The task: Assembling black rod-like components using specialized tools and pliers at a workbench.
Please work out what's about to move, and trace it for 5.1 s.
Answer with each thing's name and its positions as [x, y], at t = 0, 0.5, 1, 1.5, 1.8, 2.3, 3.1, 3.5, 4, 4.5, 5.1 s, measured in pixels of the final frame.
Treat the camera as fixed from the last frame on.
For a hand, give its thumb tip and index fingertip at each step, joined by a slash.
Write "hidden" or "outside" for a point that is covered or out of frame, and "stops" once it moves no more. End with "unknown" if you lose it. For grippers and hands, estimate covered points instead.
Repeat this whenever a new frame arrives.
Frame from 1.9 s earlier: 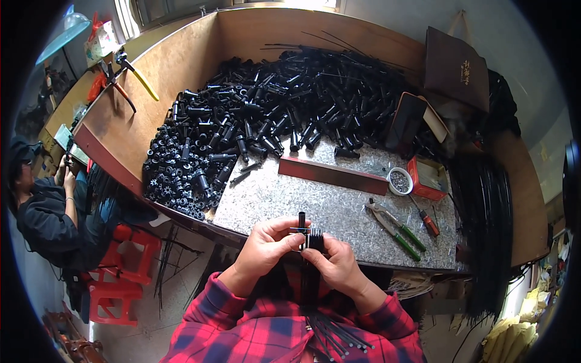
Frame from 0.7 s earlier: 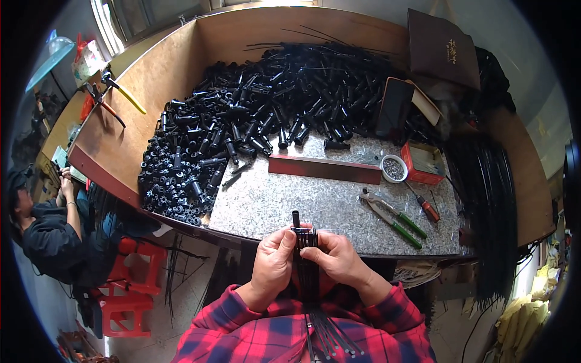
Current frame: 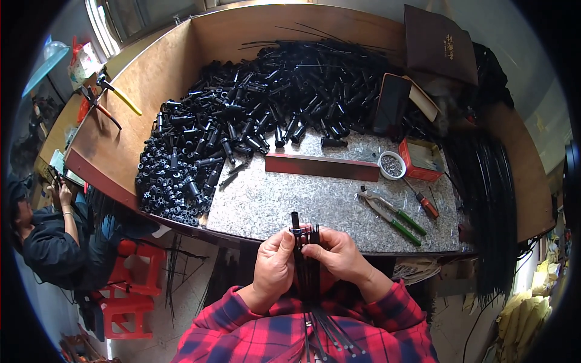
black plastic runner sleeve: [333, 142] [333, 142] [333, 142] [333, 142] [333, 142] [333, 142] [333, 142] [334, 142] [318, 192] [307, 204] [309, 206]
left hand: [286, 234]/[305, 228] [285, 231]/[306, 228] [285, 229]/[305, 223] [282, 231]/[302, 225] [278, 231]/[298, 224] [280, 232]/[301, 227] [284, 227]/[308, 216] [303, 231]/[324, 221] [302, 229]/[326, 219] [303, 229]/[327, 235] [307, 229]/[330, 234]
right hand: [305, 249]/[301, 243] [305, 248]/[300, 244] [304, 243]/[299, 241] [301, 241]/[297, 242] [300, 244]/[296, 245] [299, 244]/[292, 240] [347, 211]/[352, 211] [338, 147]/[337, 138] [326, 199]/[312, 187] [308, 211]/[296, 192] [310, 209]/[298, 192]

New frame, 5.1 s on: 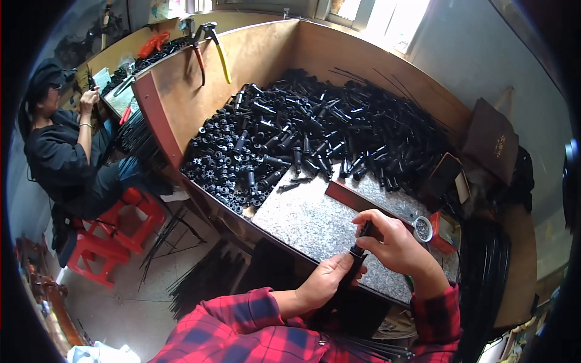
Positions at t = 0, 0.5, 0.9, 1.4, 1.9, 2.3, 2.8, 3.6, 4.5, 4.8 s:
bundle of black umbrella ribs: [343, 285] [339, 281] [339, 285] [331, 289] [333, 289] [326, 280] [323, 286] [307, 263] [280, 256] [281, 255]
black plastic runner sleeve: [363, 237] [362, 233] [355, 236] [345, 233] [342, 235] [331, 240] [329, 240] [317, 218] [290, 224] [292, 225]
left hand: [351, 255]/[364, 266] [345, 253]/[359, 262] [343, 253]/[358, 259] [335, 251]/[352, 252] [333, 255]/[347, 251] [330, 260]/[342, 251] [326, 257]/[341, 247] [290, 236]/[308, 227] [293, 249]/[298, 234] [296, 249]/[302, 234]
right hand: [362, 240]/[358, 223] [358, 243]/[359, 219] [350, 264]/[351, 249] [341, 263]/[356, 252] [343, 267]/[334, 274] [341, 269]/[327, 259] [336, 271]/[327, 273] [317, 253]/[317, 256] [298, 255]/[301, 253] [298, 252]/[302, 251]

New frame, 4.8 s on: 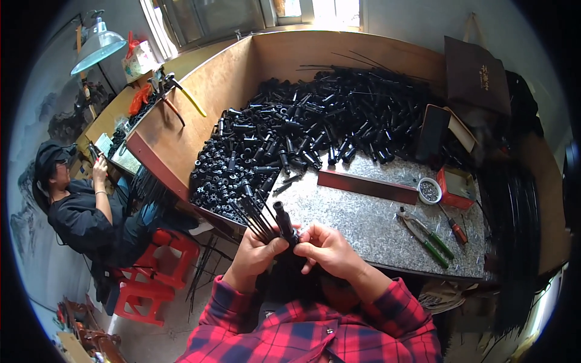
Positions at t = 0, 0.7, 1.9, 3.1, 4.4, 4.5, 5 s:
bundle of black umbrella ribs: [280, 250] [266, 247] [288, 259] [293, 239] [290, 263] [292, 260] [305, 266]
black plastic runner sleeve: [284, 221] [255, 224] [285, 250] [291, 223] [283, 256] [285, 253] [300, 257]
green-handled pliers: [423, 236] [423, 236] [423, 236] [423, 231] [359, 249] [358, 251] [353, 295]
left hand: [288, 241]/[293, 227] [274, 232]/[264, 221] [304, 253]/[292, 248] [307, 237]/[309, 244] [310, 282]/[304, 236] [312, 280]/[304, 235] [318, 291]/[325, 262]
right hand: [296, 245]/[301, 243] [280, 239]/[282, 239] [307, 260]/[307, 240] [423, 233]/[430, 226] [377, 249]/[381, 239] [374, 253]/[380, 247] [360, 318]/[355, 311]

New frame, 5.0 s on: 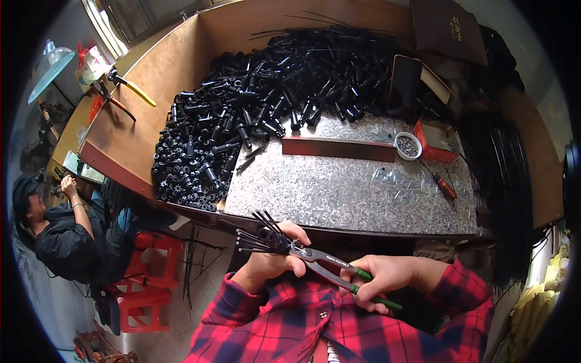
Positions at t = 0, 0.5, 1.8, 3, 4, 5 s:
bundle of black umbrella ribs: [281, 248] [273, 241] [284, 235] [272, 235] [276, 229] [291, 224]
black plastic runner sleeve: [273, 240] [268, 231] [277, 220] [263, 220] [273, 219] [291, 207]
green-handled pliers: [340, 271] [316, 271] [322, 248] [314, 243] [312, 257] [379, 188]
left hand: [300, 275]/[304, 240] [290, 269]/[297, 233] [309, 255]/[298, 222] [291, 259]/[292, 217] [291, 232]/[290, 222] [310, 227]/[302, 224]
right hand: [353, 297]/[346, 288] [341, 291]/[343, 281] [352, 264]/[346, 233] [352, 258]/[354, 227] [349, 258]/[351, 240] [396, 194]/[388, 194]

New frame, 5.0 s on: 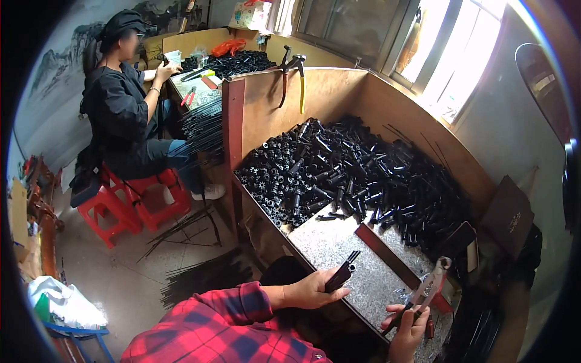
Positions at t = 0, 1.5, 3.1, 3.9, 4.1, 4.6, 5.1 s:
bundle of black umbrella ribs: [335, 282] [320, 280] [309, 275] [323, 282] [324, 281] [321, 282] [325, 301]
black plastic runner sleeve: [345, 272] [322, 272] [312, 272] [325, 277] [326, 275] [323, 275] [328, 300]
green-handled pliers: [421, 296] [388, 305] [386, 302] [375, 307] [375, 306] [366, 313] [346, 343]
left hand: [347, 293]/[341, 288] [337, 306]/[328, 287] [332, 292]/[320, 284] [338, 306]/[340, 277] [338, 304]/[341, 278] [331, 306]/[339, 275] [329, 329]/[344, 308]
right hand: [414, 307]/[406, 305] [398, 307]/[412, 313] [394, 312]/[408, 308] [389, 311]/[400, 318] [389, 311]/[399, 320] [378, 324]/[392, 328] outside/[341, 359]

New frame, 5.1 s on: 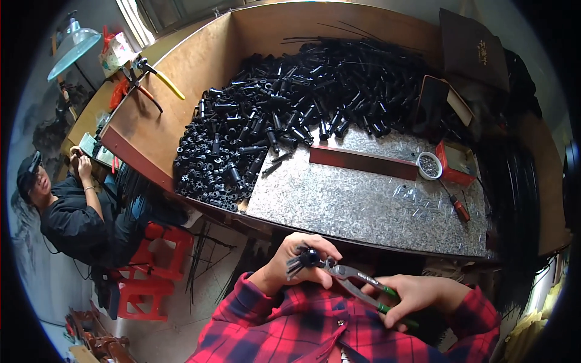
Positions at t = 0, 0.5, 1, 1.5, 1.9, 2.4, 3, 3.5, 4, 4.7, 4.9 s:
bundle of black umbrella ribs: [309, 261] [300, 247] [308, 242] [312, 240] [305, 238] [294, 233] [302, 236] [309, 236] [311, 239] [320, 234] [317, 235]
black plastic runner sleeve: [311, 259] [301, 241] [310, 232] [313, 229] [304, 225] [293, 223] [305, 227] [312, 225] [315, 229] [326, 222] [322, 223]
green-handled pliers: [366, 288] [357, 275] [363, 264] [367, 258] [363, 253] [426, 156] [428, 165] [404, 157] [353, 234] [367, 230] [368, 233]
left hand: [331, 289]/[336, 256] [322, 278]/[327, 246] [334, 269]/[335, 241] [336, 265]/[334, 237] [335, 254]/[329, 232] [330, 242]/[315, 214] [334, 248]/[320, 226] [339, 248]/[326, 218] [337, 254]/[325, 216] [341, 253]/[333, 213] [339, 256]/[333, 212]
right hand: [382, 323]/[372, 306] [377, 307]/[379, 291] [381, 296]/[382, 270] [384, 271]/[368, 250] [363, 266]/[370, 252] [430, 171]/[433, 170] [429, 163]/[428, 163] [409, 170]/[411, 170] [327, 240]/[328, 236] [333, 240]/[333, 236] [333, 242]/[333, 236]

